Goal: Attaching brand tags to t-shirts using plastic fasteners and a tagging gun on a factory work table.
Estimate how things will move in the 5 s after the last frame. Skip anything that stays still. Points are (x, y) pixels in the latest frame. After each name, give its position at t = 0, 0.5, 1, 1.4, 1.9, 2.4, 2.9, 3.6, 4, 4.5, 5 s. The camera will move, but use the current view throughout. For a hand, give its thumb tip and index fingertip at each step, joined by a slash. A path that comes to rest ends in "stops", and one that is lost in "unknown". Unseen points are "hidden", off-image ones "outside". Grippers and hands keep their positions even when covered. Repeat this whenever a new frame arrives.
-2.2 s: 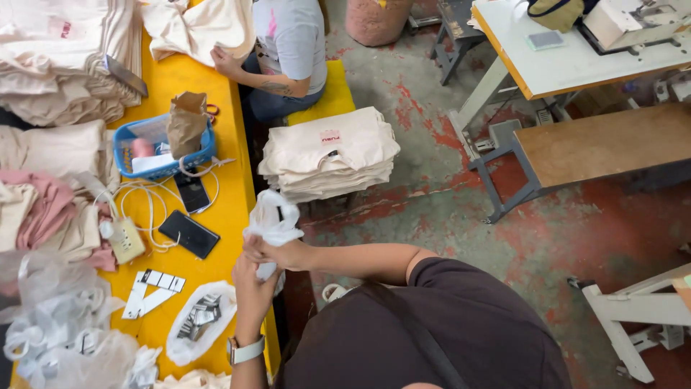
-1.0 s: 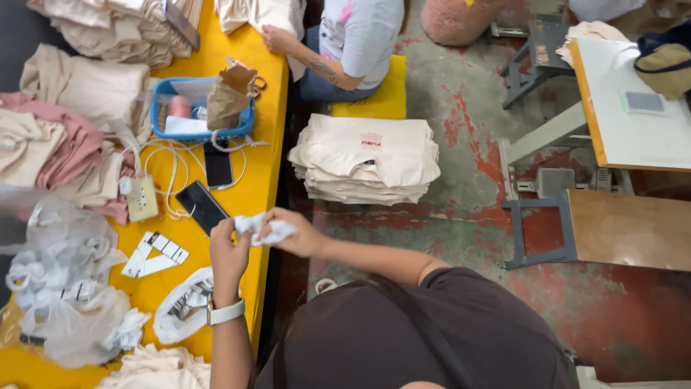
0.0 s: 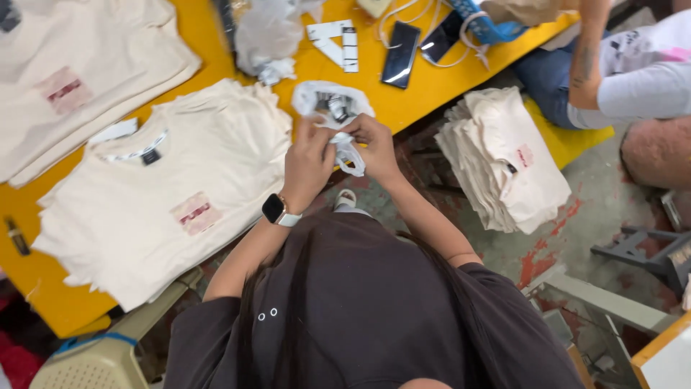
white plastic bag: (345, 151) (324, 118) outside hidden hidden hidden hidden hidden hidden hidden hidden
translucent plastic bag: (267, 32) (267, 32) (267, 32) (276, 28) outside outside outside (311, 43) (326, 44) outside hidden
left hand: (329, 141)/(333, 134) (310, 122)/(314, 112) (319, 0)/outside (289, 47)/outside outside (316, 39)/(298, 19) (341, 52)/(332, 45) (298, 20)/(289, 29) (319, 40)/(321, 37) outside (276, 83)/(279, 66)
right hand: (341, 138)/(339, 130) (317, 109)/(331, 104) outside outside (291, 49)/outside outside outside (313, 53)/(313, 44) (330, 30)/(310, 16) outside outside

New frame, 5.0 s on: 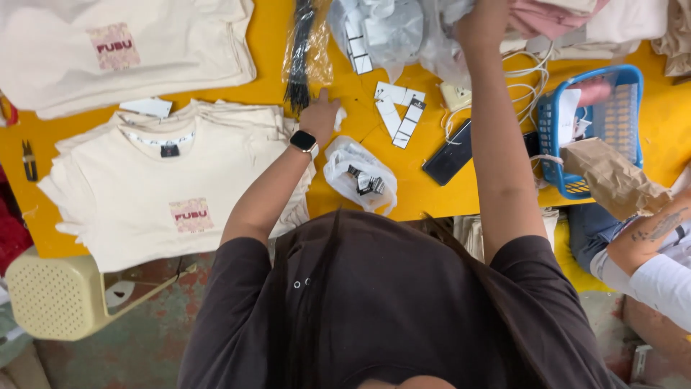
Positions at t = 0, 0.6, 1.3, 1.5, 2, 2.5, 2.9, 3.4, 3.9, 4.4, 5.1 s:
long white and black hang tag: (409, 122) (409, 122) (409, 122) (409, 122) (405, 122) (399, 121) (438, 119) (389, 108) (389, 123) (389, 136) (325, 161)
small black barcode tag: hidden hidden hidden hidden (339, 171) (331, 174) (368, 159) (362, 134) (381, 132) (400, 130) (342, 146)
thin black string fastener: hidden hidden hidden hidden hidden hidden hidden (389, 135) (415, 151) (412, 135) (391, 129)
right hand: (449, 12)/outside (474, 94)/(471, 82) (371, 182)/(376, 164) (372, 181)/(383, 162) (412, 117)/(404, 114) (398, 114)/(422, 103) (453, 119)/(459, 119) (400, 139)/(402, 136) (418, 153)/(423, 154) (411, 132)/(419, 117) (396, 136)/(391, 129)

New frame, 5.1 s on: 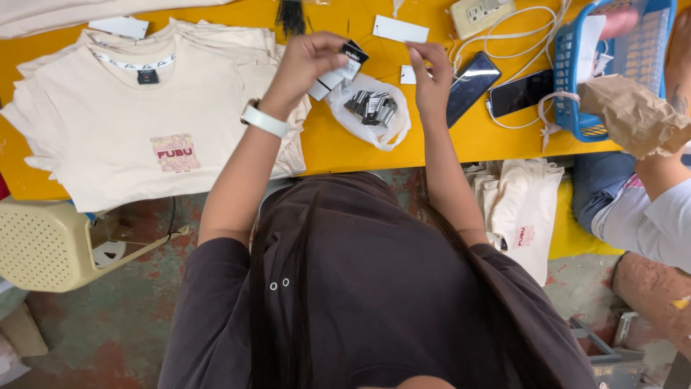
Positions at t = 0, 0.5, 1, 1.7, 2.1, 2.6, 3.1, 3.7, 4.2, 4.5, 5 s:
long white and black hang tag: (329, 80) (221, 115) (101, 135) (14, 154) outside outside (141, 153) (160, 123) (156, 121) (156, 123) (142, 123)
small black barcode tag: (350, 61) (227, 83) (94, 107) (9, 143) outside outside (139, 131) (165, 104) (157, 101) (158, 103) (146, 104)
thin black string fastener: (404, 44) (240, 44) (100, 104) (19, 137) outside outside (153, 90) (180, 91) (174, 83) (172, 84) (150, 78)
left hand: (348, 57)/(350, 42) (224, 85)/(216, 69) (98, 113)/(96, 107) (6, 153)/outside outside outside (134, 129)/(127, 126) (156, 63)/(160, 67) (155, 61)/(154, 60) (156, 64)/(156, 63) (136, 71)/(130, 64)
right hand: (410, 52)/(404, 44) (249, 51)/(242, 45) (102, 106)/(100, 104) (25, 139)/(13, 130) outside outside (153, 49)/(166, 53) (178, 66)/(174, 65) (163, 63)/(162, 55) (166, 67)/(153, 49) (153, 65)/(137, 58)

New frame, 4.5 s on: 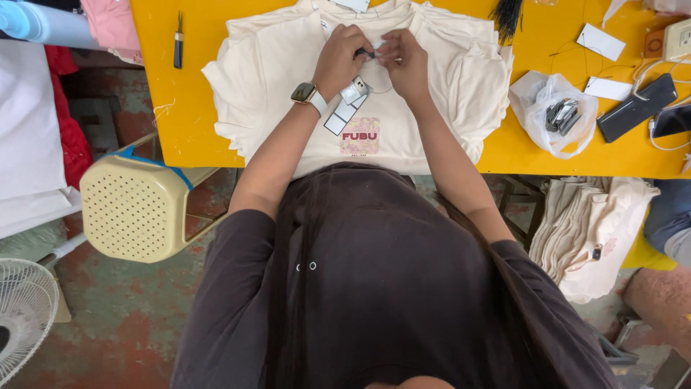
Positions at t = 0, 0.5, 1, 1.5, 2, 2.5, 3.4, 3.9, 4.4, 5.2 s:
long white and black hang tag: (344, 111) (342, 112) (356, 98) (362, 92) (360, 96) (350, 109) (348, 78) (346, 106) (344, 106) (372, 113)
small black barcode tag: (354, 92) (354, 93) (363, 90) (366, 88) (364, 92) (362, 90) (352, 75) (357, 89) (363, 76) (355, 87)
thin black string fastener: (380, 76) (371, 68) (358, 71) (370, 80) (373, 76) (345, 59) (345, 74) (350, 77) (347, 77) (358, 69)
left hand: (365, 53)/(371, 53) (353, 59)/(356, 52) (342, 96)/(353, 87) (358, 93)/(361, 80) (355, 94)/(358, 86) (350, 87)/(354, 89) (343, 79)/(333, 69) (343, 78)/(332, 74) (345, 75)/(333, 69) (251, 180)/(247, 168)
right hand: (379, 58)/(382, 39) (374, 55)/(373, 48) (355, 55)/(354, 56) (355, 56)/(351, 55) (379, 59)/(379, 48) (335, 50)/(335, 49) (356, 62)/(349, 70) (361, 71)/(349, 79) (350, 77)/(347, 74) (468, 203)/(475, 193)

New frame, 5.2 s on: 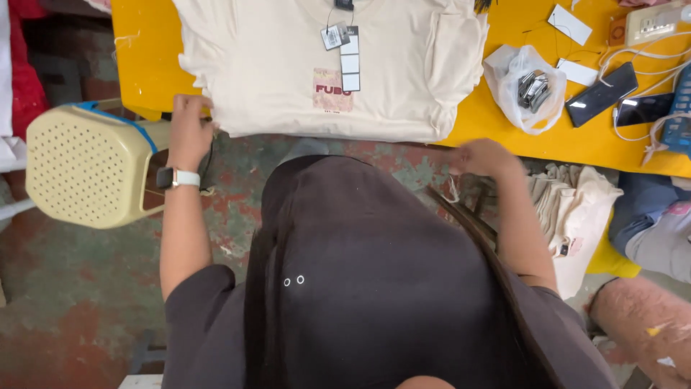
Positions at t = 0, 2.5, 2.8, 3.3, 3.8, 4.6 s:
white plastic bag of small tags: (525, 88) (525, 88) (525, 88) (525, 88) (525, 88) (516, 76)
cream FUBU t-shirt: (335, 59) outside outside outside outside outside
left hand: (218, 124)/(214, 108) outside outside outside outside (514, 89)/(519, 93)
right hand: (441, 161)/(449, 155) outside outside outside outside (527, 98)/(530, 101)

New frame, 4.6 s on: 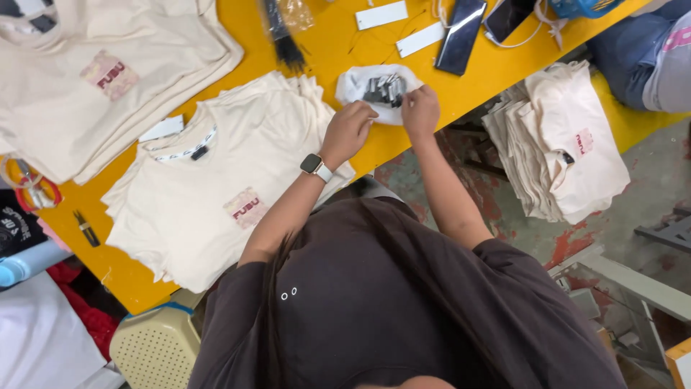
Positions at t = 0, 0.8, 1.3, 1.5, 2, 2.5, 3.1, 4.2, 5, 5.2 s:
long white and black hang tag: (381, 15) (381, 15) (381, 15) (379, 12) outside (387, 31) (255, 161) (240, 209) (238, 183) (239, 184)
small black barcode tag: hidden (388, 96) (392, 88) (382, 84) (348, 72) (383, 34) (262, 145) (242, 193) (249, 186) (250, 187)
thin black string fastener: hidden hidden hidden hidden hidden hidden (287, 97) (207, 193) (201, 190) (195, 187)
left hand: (372, 119)/(378, 118) (389, 94)/(385, 100) (393, 87)/(393, 84) (388, 85)/(385, 87) (348, 69)/(345, 72) (387, 38)/(384, 37) (256, 145)/(254, 144) (240, 189)/(240, 196) (245, 185)/(247, 181) (247, 185)/(250, 181)
right hand: (405, 96)/(408, 97) (398, 101)/(401, 103) (389, 22)/(389, 17) (360, 4)/(376, 26) (373, 5)/(372, 6) (390, 17)/(387, 17) (302, 91)/(291, 82) (201, 192)/(206, 191) (209, 185)/(202, 178) (195, 191)/(199, 191)

